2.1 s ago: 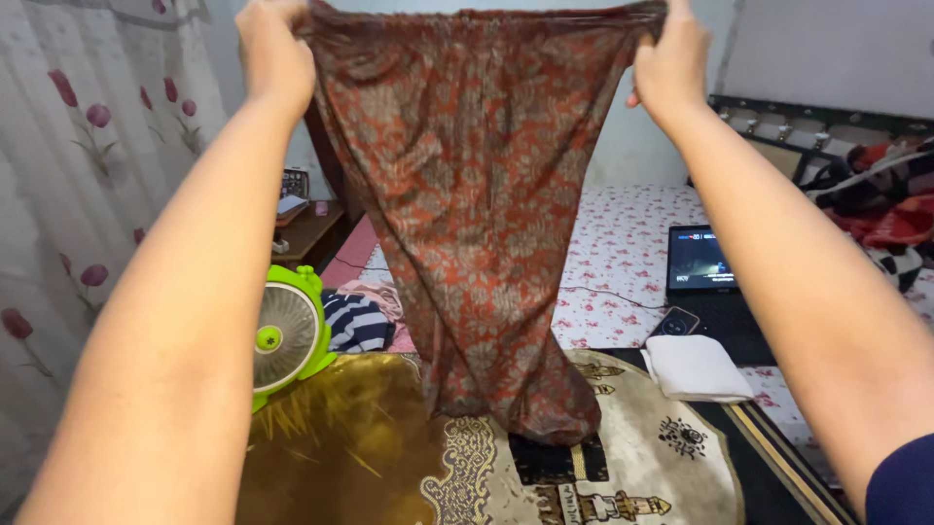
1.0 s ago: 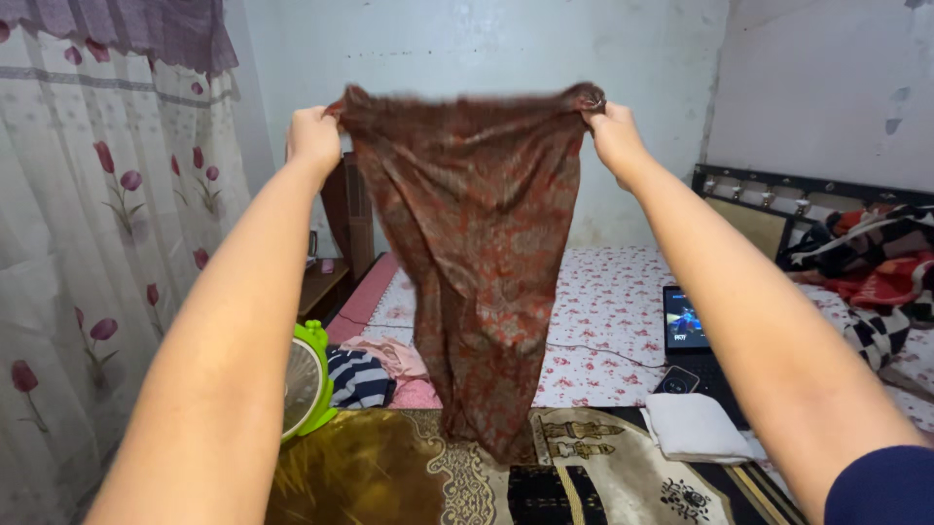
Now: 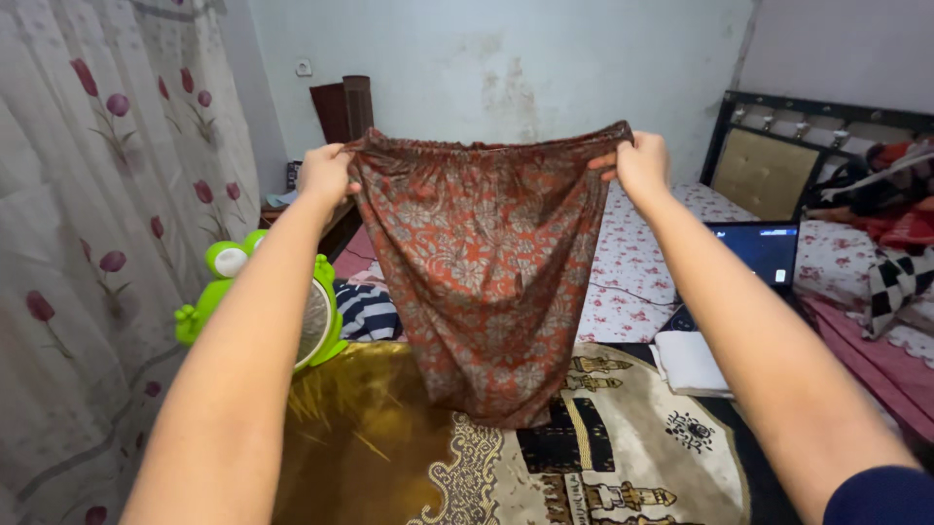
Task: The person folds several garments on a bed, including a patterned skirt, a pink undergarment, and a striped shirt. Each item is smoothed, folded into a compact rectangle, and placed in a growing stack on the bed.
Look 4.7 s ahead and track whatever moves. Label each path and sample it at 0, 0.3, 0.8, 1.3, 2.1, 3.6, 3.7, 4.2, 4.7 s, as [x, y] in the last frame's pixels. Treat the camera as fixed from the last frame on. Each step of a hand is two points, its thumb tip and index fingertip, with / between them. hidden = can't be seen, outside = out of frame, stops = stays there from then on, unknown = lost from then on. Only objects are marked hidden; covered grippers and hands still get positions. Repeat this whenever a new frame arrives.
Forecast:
red and gray floral patterned garment: [489, 270] [469, 331] [445, 423] [457, 436] [457, 423] [476, 424] [480, 424] [483, 407] [496, 423]
left hand: [347, 148]/[354, 150] [312, 243]/[316, 236] [326, 391]/[302, 392] [413, 436]/[381, 439] [336, 404]/[328, 390] [358, 406]/[320, 384] [396, 393]/[360, 360] [504, 431]/[510, 401] [491, 409]/[493, 393]
right hand: [621, 131]/[602, 142] [589, 273]/[591, 262] outside/[432, 521] [545, 350]/[565, 373] [633, 336]/[636, 320] [638, 362]/[672, 362] [619, 388]/[658, 368] [707, 373]/[728, 350] [643, 342]/[657, 335]

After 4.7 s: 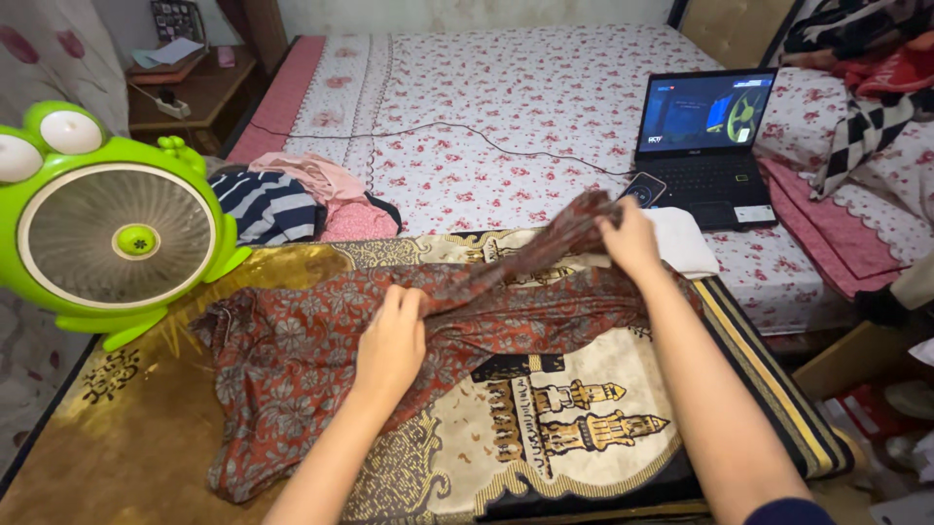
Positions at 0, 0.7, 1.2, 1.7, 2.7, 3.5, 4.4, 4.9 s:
red and gray floral patterned garment: [430, 328] [422, 322] [430, 325] [428, 339] [440, 346] [433, 349] [446, 347] [433, 353]
left hand: [420, 319]/[420, 302] [439, 379]/[447, 339] [419, 369]/[439, 345] [524, 351]/[518, 338] [555, 329]/[562, 317] [535, 319]/[546, 319] [643, 316]/[642, 306] [668, 301]/[670, 301]
right hand: [598, 221]/[614, 212] [619, 289]/[662, 268] [679, 270]/[713, 240] [661, 289]/[699, 291] [731, 265]/[743, 247] [752, 282]/[747, 273] [746, 319]/[763, 308] [683, 326]/[690, 291]

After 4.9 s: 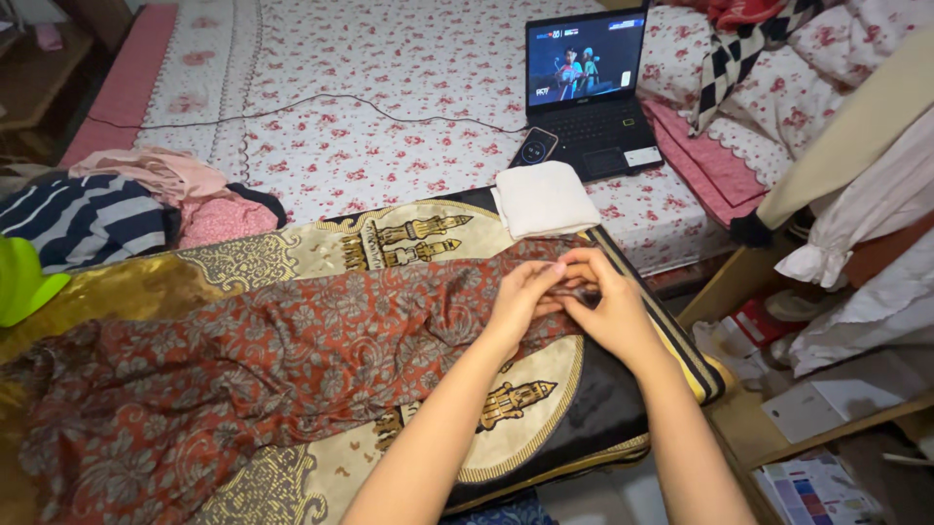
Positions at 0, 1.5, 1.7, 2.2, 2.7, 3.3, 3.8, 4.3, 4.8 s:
red and gray floral patterned garment: [306, 367] [313, 339] [291, 350] [254, 371] [161, 442] [188, 432] stops
left hand: [552, 271]/[556, 270] outside outside outside [294, 379]/[270, 348] [474, 311]/[474, 309] [463, 316]/[466, 311] [457, 311]/[465, 310] [473, 323]/[464, 311]
right hand: [563, 297]/[566, 260] [33, 376]/[47, 364] outside outside [404, 328]/[401, 313] [484, 336]/[491, 319] [467, 337]/[487, 318] [484, 317]/[485, 307] [482, 319]/[489, 305]

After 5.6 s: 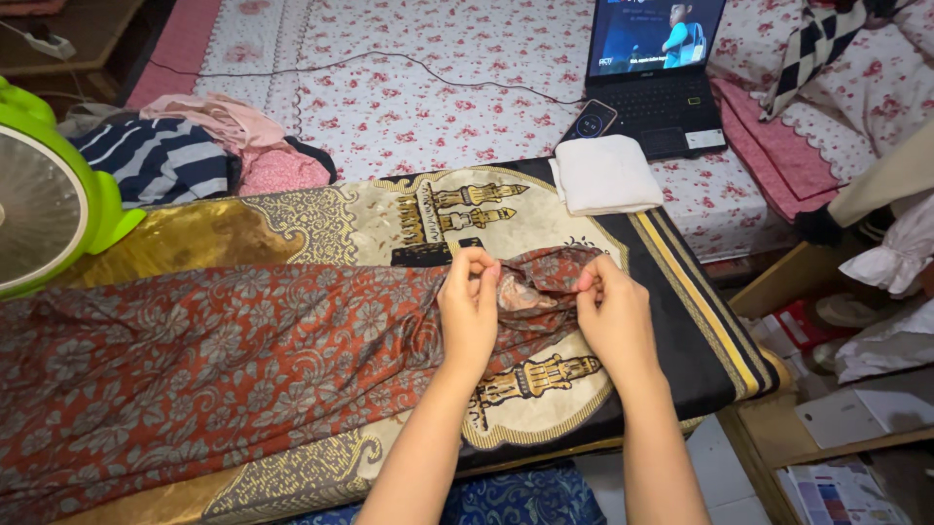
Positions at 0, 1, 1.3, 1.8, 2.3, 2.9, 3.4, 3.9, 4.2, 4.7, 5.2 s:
red and gray floral patterned garment: [270, 365] [267, 358] [272, 364] [273, 362] [275, 361] [287, 358] stops
left hand: [494, 268]/[492, 268] [556, 267]/[553, 262] [570, 287]/[564, 273] [562, 296]/[567, 277] [559, 296]/[560, 261] [590, 266]/[575, 268] [577, 251]/[587, 262] [580, 286]/[594, 250] [613, 306]/[602, 247] [614, 310]/[589, 235] [618, 308]/[592, 247]
right hand: [582, 286]/[582, 283] [574, 276]/[590, 281] [591, 270]/[606, 266] [586, 276]/[601, 270] [652, 242]/[654, 249] [614, 289]/[613, 279] [612, 287]/[618, 273] [642, 261]/[638, 257] [626, 246]/[634, 253] [651, 231]/[652, 232] [613, 279]/[629, 266]

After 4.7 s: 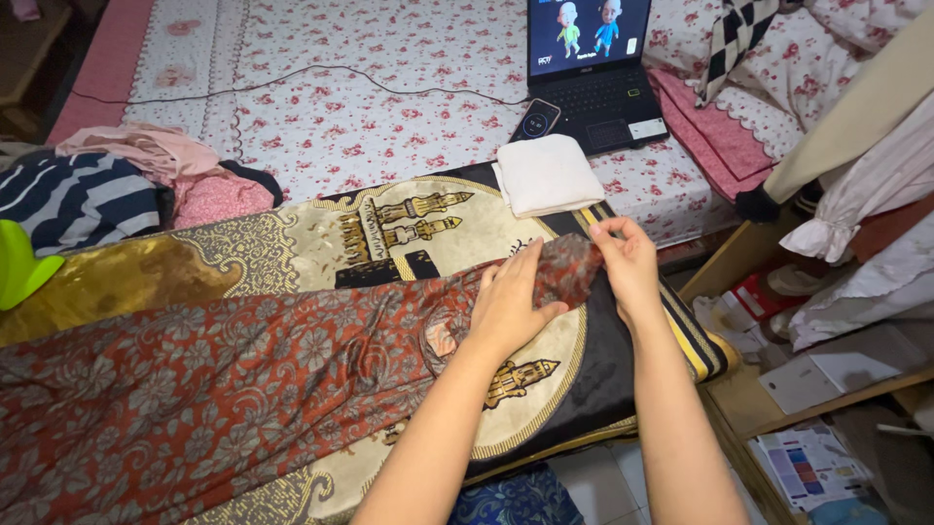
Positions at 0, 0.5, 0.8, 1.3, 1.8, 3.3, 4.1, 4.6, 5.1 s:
red and gray floral patterned garment: [233, 397] [231, 400] [230, 401] [230, 402] [229, 397] [240, 391] [231, 395] [229, 393] [194, 410]
left hand: [566, 311]/[535, 238] [569, 309]/[539, 250] [553, 282]/[537, 253] [528, 276]/[528, 270] [486, 275]/[476, 268] [490, 262]/[482, 266] [481, 247]/[476, 246] [353, 293]/[350, 291] [369, 405]/[344, 371]
right hand: [596, 228]/[597, 229] [563, 279]/[578, 264] [594, 230]/[596, 245] [595, 226]/[588, 229] [573, 260]/[578, 244] [605, 233]/[604, 228] [595, 241]/[596, 220] [476, 315]/[492, 286] [464, 327]/[504, 264]

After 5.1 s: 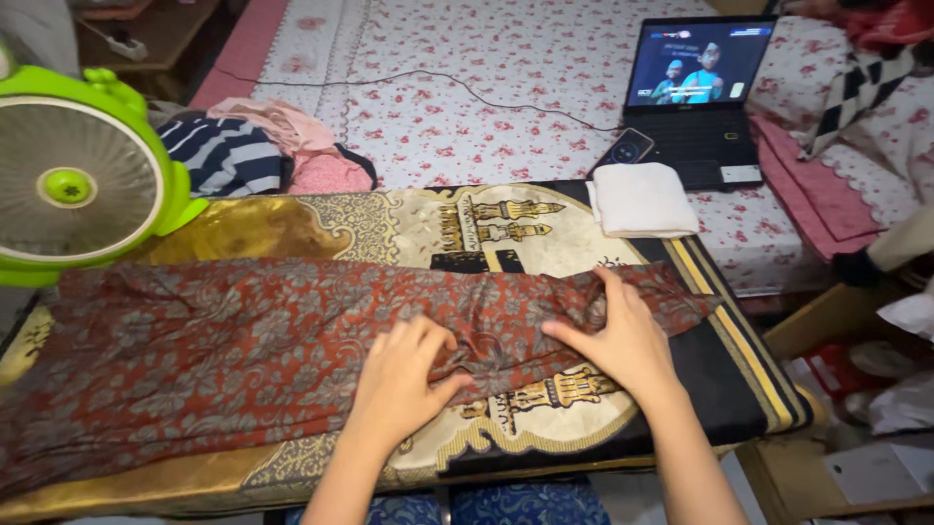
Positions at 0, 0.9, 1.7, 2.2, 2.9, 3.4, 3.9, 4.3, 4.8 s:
red and gray floral patterned garment: [321, 350] [321, 345] [322, 350] [323, 345] [323, 351] [321, 353] [327, 345] [401, 353] [364, 354]
left hand: [466, 377]/[448, 343] [474, 387]/[469, 380] [502, 379]/[494, 338] [589, 345]/[583, 322] [593, 335]/[594, 313] [470, 322]/[460, 274] [489, 355]/[469, 297] [587, 363]/[566, 303] [510, 272]/[530, 276]
right hand: [555, 326]/[602, 275] [686, 247]/[691, 238] [693, 261]/[703, 265] [684, 290]/[687, 276] [679, 272]/[678, 260] [628, 295]/[682, 274] [643, 270]/[653, 251] [723, 252]/[743, 241] [557, 284]/[580, 248]

